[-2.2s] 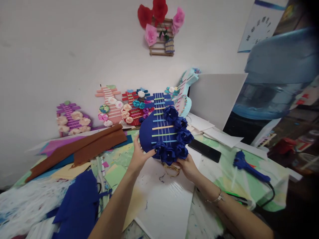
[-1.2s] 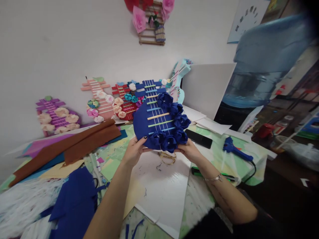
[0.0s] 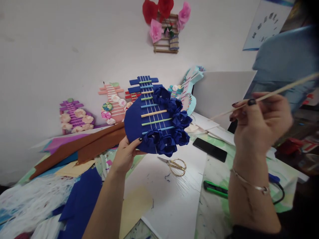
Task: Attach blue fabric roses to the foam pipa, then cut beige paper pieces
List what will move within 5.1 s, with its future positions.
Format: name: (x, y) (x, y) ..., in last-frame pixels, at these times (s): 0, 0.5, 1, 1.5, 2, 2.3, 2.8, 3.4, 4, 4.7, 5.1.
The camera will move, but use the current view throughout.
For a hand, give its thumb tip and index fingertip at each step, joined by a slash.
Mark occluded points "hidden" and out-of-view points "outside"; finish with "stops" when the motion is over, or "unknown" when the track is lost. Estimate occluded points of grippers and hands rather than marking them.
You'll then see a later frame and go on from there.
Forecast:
blue foam pipa with roses: (154, 119) (158, 121) (161, 120) (161, 120) (162, 120) (155, 118) (152, 109) (151, 106) (153, 106) stops
wooden stick: (264, 97) (214, 130) (205, 129) (210, 130) (202, 131) (199, 128) (167, 132) (172, 131) (170, 132) (170, 132) (167, 132)
left hand: (143, 138)/(141, 135) (148, 139)/(146, 136) (151, 140)/(148, 136) (151, 140)/(149, 136) (151, 140)/(150, 135) (149, 138)/(145, 133) (155, 141)/(148, 134) (157, 142)/(149, 136) (158, 143)/(150, 136) stops
right hand: (243, 106)/(249, 99) (185, 134)/(179, 134) (181, 134)/(175, 133) (182, 136)/(175, 135) (180, 137)/(172, 136) (193, 125)/(186, 132) (169, 135)/(166, 138) (169, 136)/(170, 143) (171, 136)/(175, 143) (170, 135)/(168, 138) (170, 137)/(173, 143)

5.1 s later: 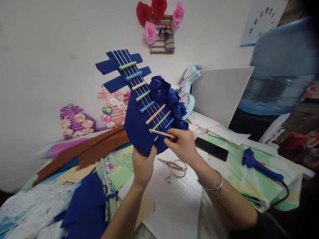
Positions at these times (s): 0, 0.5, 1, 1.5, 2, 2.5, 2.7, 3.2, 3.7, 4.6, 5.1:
blue foam pipa with roses: (152, 110) (142, 110) (146, 108) (151, 108) (143, 106) (136, 104) (137, 104) (138, 105) (141, 108) (147, 115) (149, 121)
wooden stick: (164, 134) (194, 125) (162, 143) (159, 142) (156, 151) (154, 168) (154, 162) (152, 168) (150, 162) (157, 163) (161, 157)
left hand: (156, 144)/(151, 139) (148, 139)/(140, 132) (150, 142)/(144, 138) (153, 143)/(145, 136) (150, 143)/(145, 137) (145, 141)/(140, 134) (147, 142)/(141, 135) (147, 142)/(143, 135) (150, 141)/(144, 135) (148, 140)/(141, 133) (148, 140)/(142, 137)
right hand: (168, 139)/(170, 145) (183, 131)/(178, 129) (170, 139)/(164, 138) (172, 137)/(169, 140) (165, 146)/(163, 145) (167, 151)/(161, 154) (168, 147)/(162, 149) (160, 148)/(157, 146) (161, 144)/(158, 144) (164, 143)/(161, 146) (163, 142)/(161, 140)

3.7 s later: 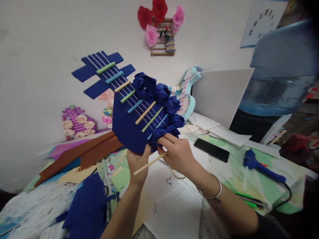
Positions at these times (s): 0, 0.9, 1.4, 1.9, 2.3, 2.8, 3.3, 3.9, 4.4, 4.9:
blue foam pipa with roses: (142, 109) (148, 116) (150, 121) (147, 127) (143, 124) (132, 128) (151, 133) (157, 137) stops
wooden stick: (151, 163) (157, 164) (162, 157) (162, 157) (159, 150) (205, 123) (180, 132) (184, 134) (184, 133) (185, 132)
left hand: (151, 141)/(145, 135) (149, 141)/(142, 133) (149, 141)/(143, 138) (147, 141)/(143, 141) (148, 140)/(144, 137) (130, 147)/(126, 144) (140, 148)/(138, 145) (126, 144)/(126, 142) (105, 141)/(107, 140) unknown
right hand: (162, 145)/(158, 145) (165, 144)/(161, 146) (164, 142)/(162, 141) (162, 140)/(163, 143) (161, 141)/(160, 144) (182, 125)/(187, 129) (175, 134)/(171, 132) (174, 132)/(174, 132) stops

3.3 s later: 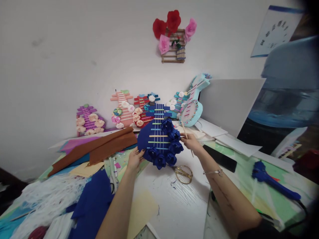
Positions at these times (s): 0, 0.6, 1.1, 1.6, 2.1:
blue foam pipa with roses: (159, 136) (163, 140) (163, 139) (164, 139) (166, 136)
left hand: (147, 149)/(145, 146) (134, 144)/(134, 143) (116, 140)/(118, 139) unknown

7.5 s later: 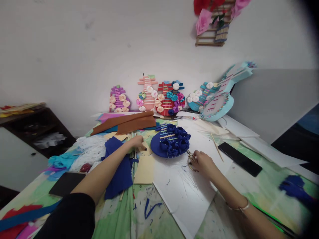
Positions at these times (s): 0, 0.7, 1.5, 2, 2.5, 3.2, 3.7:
gold scissors: (191, 159) (207, 148) (207, 147) (207, 149) (208, 149) (209, 149) (206, 151)
light green paper piece: (131, 150) (131, 150) (130, 146) (127, 145) (127, 145) hidden hidden
small beige paper piece: (138, 145) (128, 139) (148, 153) stops
dark blue fabric sheet: (119, 173) (119, 173) (119, 173) (118, 168) (111, 153) (139, 159) (125, 172)
right hand: (194, 161)/(194, 159) (201, 147)/(203, 151) (201, 148)/(203, 149) (200, 148)/(203, 149) (200, 148)/(205, 150) (203, 150)/(207, 152) (206, 155)/(206, 154)

